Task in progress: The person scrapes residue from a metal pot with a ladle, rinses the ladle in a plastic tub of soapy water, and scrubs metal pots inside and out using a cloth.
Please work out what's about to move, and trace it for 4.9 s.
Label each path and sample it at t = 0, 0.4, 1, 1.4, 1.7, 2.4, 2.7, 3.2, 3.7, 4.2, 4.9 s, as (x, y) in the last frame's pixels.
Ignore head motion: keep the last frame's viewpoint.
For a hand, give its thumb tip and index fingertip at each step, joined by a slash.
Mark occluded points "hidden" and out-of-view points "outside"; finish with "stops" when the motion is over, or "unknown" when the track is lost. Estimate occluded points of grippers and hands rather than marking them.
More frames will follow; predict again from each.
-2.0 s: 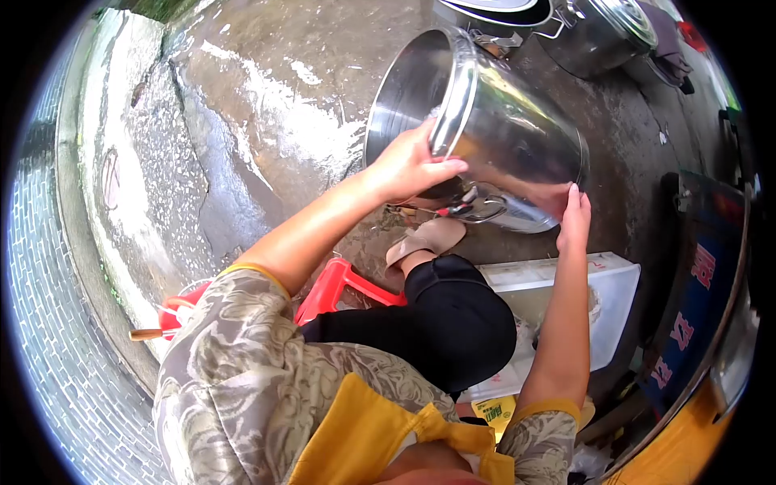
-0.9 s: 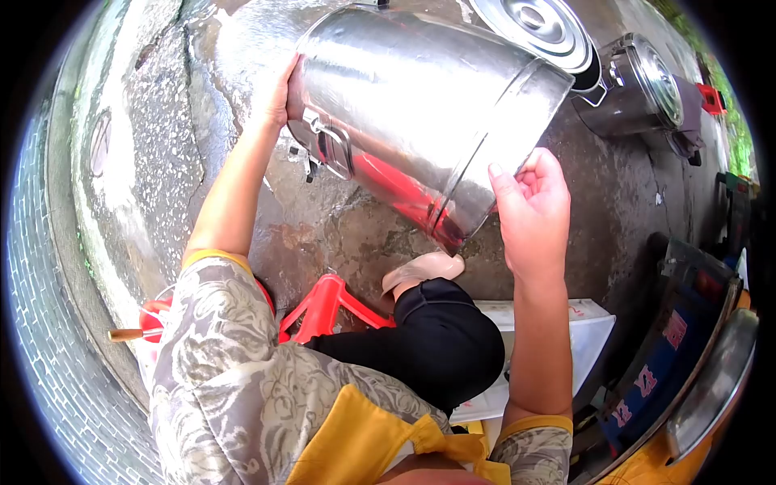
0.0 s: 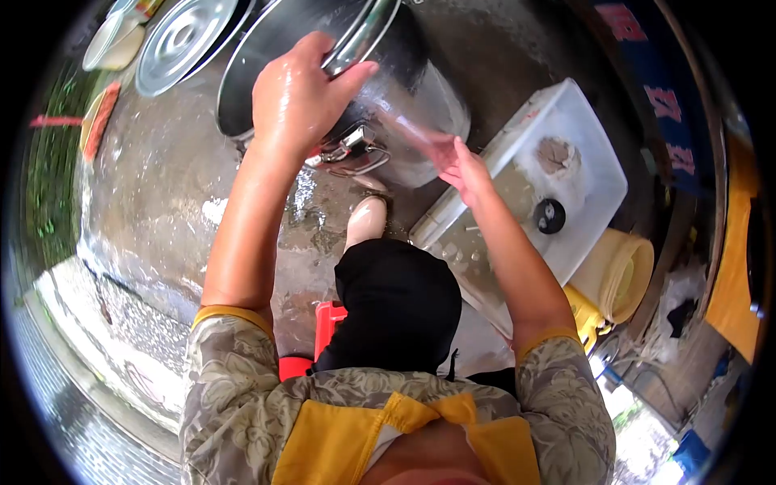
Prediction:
large steel pot with latches: (352, 85) (421, 85) (428, 107) (422, 102) stops
steel ladle: (542, 219) (542, 219) (541, 211) (571, 219) (548, 182) (552, 198) (557, 193) (572, 199) (558, 196) (564, 185) (572, 186)
white dishcloth: hidden (514, 251) (514, 251) (514, 251) (514, 251) (527, 240) (604, 215) (568, 221) (575, 194) (517, 249) (604, 253)
left hand: (369, 68)/(327, 62) (512, 148)/(500, 132) (497, 184)/(495, 155) (551, 254)/(542, 223) (560, 199)/(548, 194) (550, 205)/(551, 213) (574, 191)/(561, 208) (571, 188)/(580, 217) (569, 182)/(562, 211) (569, 178)/(567, 203) (591, 230)/(593, 224)
right hand: (456, 138)/(442, 149) (495, 220)/(498, 210) (485, 234)/(489, 236) (511, 256)/(510, 259) (498, 267)/(490, 263) (538, 234)/(537, 230) (625, 218)/(610, 203) (568, 223)/(582, 198) (565, 201)/(576, 191) (492, 262)/(513, 244) (593, 272)/(610, 253)

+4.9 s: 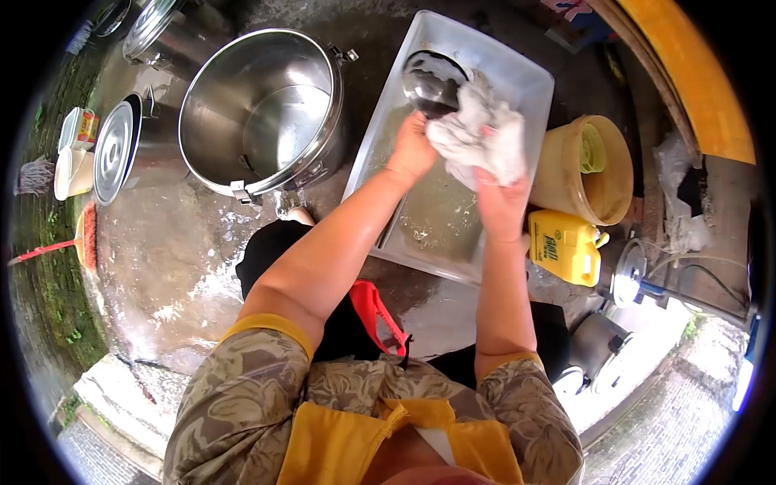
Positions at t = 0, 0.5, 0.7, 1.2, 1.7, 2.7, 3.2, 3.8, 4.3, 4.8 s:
steel ladle: (430, 97) (457, 129) (459, 118) (427, 96) (412, 92) (405, 92) (398, 85) (409, 99) (422, 99) (401, 84)
white dishcloth: (479, 136) (465, 78) (503, 100) (455, 207) (473, 161) (433, 185) (443, 210) (479, 157) (474, 114) (430, 119)
left hand: (456, 123)/(458, 116) (474, 154)/(471, 162) (476, 147)/(467, 161) (430, 92)/(442, 96) (416, 89)/(425, 93) (423, 96)/(427, 97) (375, 70)/(398, 72) (398, 82)/(413, 85) (408, 85)/(427, 89) (377, 79)/(391, 82)
right hand: (473, 163)/(485, 131) (465, 78)/(483, 67) (498, 99)/(503, 98) (440, 224)/(453, 208) (490, 160)/(479, 142) (409, 194)/(430, 173) (431, 243)/(433, 218) (491, 139)/(483, 126) (508, 82)/(499, 75) (419, 121)/(440, 94)

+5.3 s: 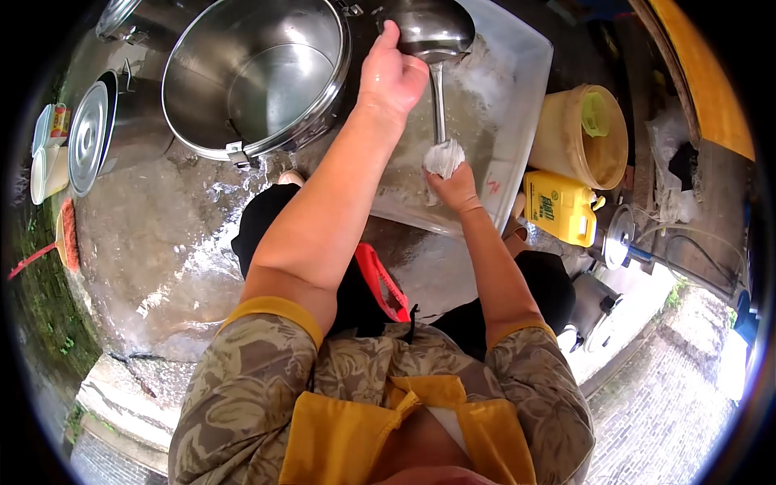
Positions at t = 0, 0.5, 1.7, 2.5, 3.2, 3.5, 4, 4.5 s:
steel ladle: (432, 46) (421, 55) (434, 70) (432, 64) (563, 47) (311, 388) (246, 463) (320, 420)
white dishcloth: (444, 159) (435, 163) (421, 86) (502, 94) (474, 133) (464, 104) (441, 101) (449, 121)
left hand: (393, 22)/(403, 20) (428, 19)/(433, 29) (439, 96)/(438, 107) (428, 79)/(432, 89) (496, 74)/(476, 2) unknown
right hand: (423, 172)/(442, 143) (446, 184)/(452, 147) (426, 75)/(432, 62) (526, 86)/(537, 78) (464, 99)/(470, 86) (472, 94)/(474, 83) (440, 80)/(441, 78) (451, 101)/(452, 91)

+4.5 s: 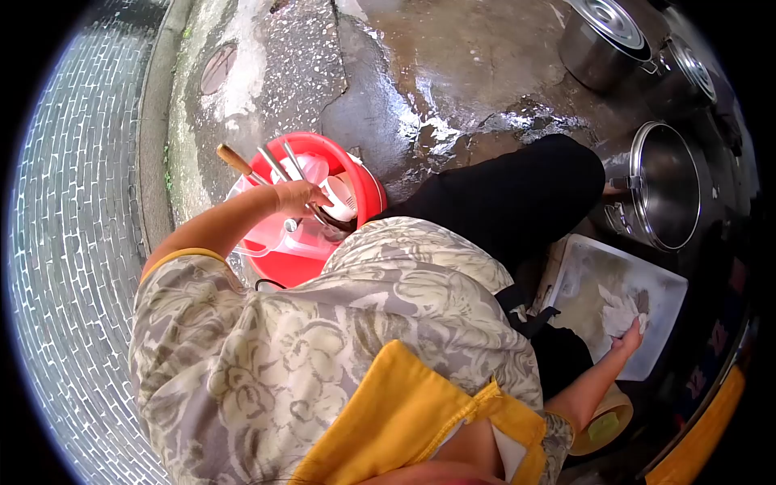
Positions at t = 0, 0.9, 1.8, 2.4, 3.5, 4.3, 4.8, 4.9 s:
large steel pot with latches: (655, 188) (655, 188) (661, 184) (657, 189) (651, 192) (667, 204) (665, 209) (663, 209)
white dishcloth: (621, 315) (634, 315) (675, 194) (649, 125) (560, 327) (654, 175) (670, 256) (671, 254)
left hand: (308, 212)/(327, 202) (330, 115)/(328, 121) (631, 137)/(643, 153) (649, 168)/(627, 142) (643, 168)/(639, 137) (656, 165)/(656, 183) (665, 172)/(640, 165) (666, 185)/(642, 166)
right hand: (637, 315)/(637, 314) (650, 319)/(647, 321) (686, 204)/(692, 203) (646, 123)/(662, 131) (552, 317)/(565, 324) (660, 177)/(664, 174) (662, 266)/(670, 251) (663, 268)/(671, 251)

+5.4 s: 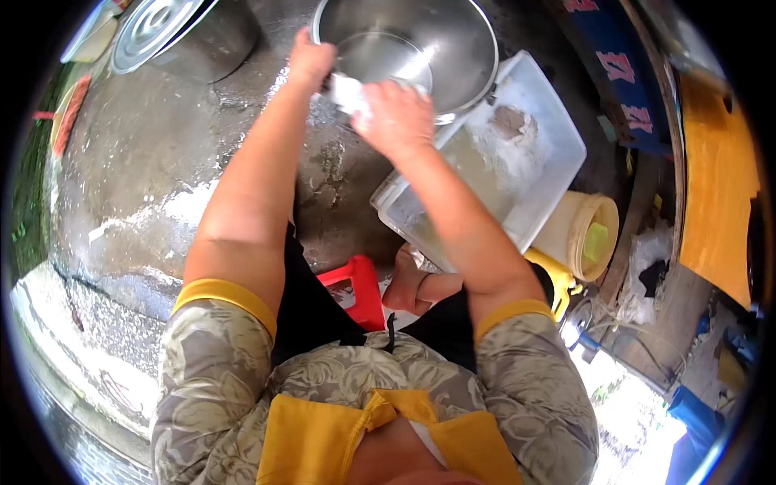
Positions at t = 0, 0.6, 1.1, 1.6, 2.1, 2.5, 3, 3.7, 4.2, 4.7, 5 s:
large steel pot with latches: (405, 55) (397, 62) (399, 57) (419, 67) (420, 61) (421, 65) (419, 74) (428, 76) (427, 74) (419, 70) (416, 66)
white dishcloth: (354, 97) (461, 99) (434, 110) (365, 101) (404, 123) (349, 85) (466, 101) (448, 94) (450, 94) (415, 107) (411, 114)
left hand: (332, 48)/(307, 29) (323, 30)/(309, 11) (358, 81)/(306, 64) (349, 48)/(329, 17) (342, 50)/(332, 9) (353, 49)/(341, 10) (376, 99)/(374, 91) (386, 116)/(392, 106) (410, 128)/(421, 120) (400, 148)/(395, 139) (399, 154)/(396, 146)
right hand: (367, 115)/(375, 91) (469, 115)/(457, 95) (437, 123)/(434, 102) (379, 115)/(390, 98) (420, 132)/(421, 114) (360, 99)/(371, 85) (462, 100)/(470, 89) (456, 99)/(463, 86) (453, 98)/(460, 84) (411, 125)/(417, 108) (443, 141)/(430, 128)

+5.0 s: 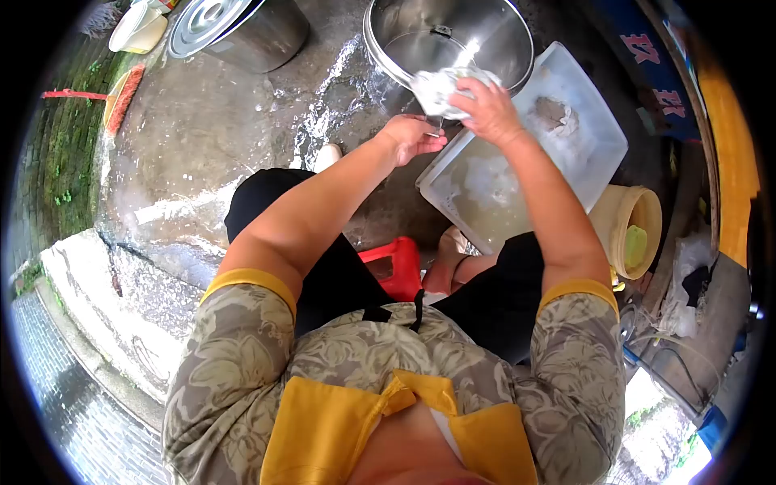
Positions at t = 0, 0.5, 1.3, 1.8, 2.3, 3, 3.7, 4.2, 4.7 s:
large steel pot with latches: (447, 48) (453, 53) (452, 41) (447, 38) (456, 37) (468, 45) (444, 49) stops
white dishcloth: (446, 91) (540, 170) (533, 121) (500, 120) (522, 63) (499, 102) (540, 88) (475, 134) (487, 104)
left hand: (436, 128)/(434, 122) (439, 125)/(433, 118) (436, 105)/(441, 116) (448, 99)/(440, 103) (467, 101)/(462, 101) (463, 98)/(460, 96) (438, 76)/(443, 71) (427, 104)/(439, 111) (419, 96)/(441, 115)
right hand: (478, 117)/(464, 102) (537, 180)/(545, 161) (540, 101)/(528, 87) (498, 104)/(509, 99) (520, 58)/(534, 54) (498, 93)/(512, 98) (551, 76)/(561, 85) (483, 125)/(495, 116) (477, 97)/(503, 93)

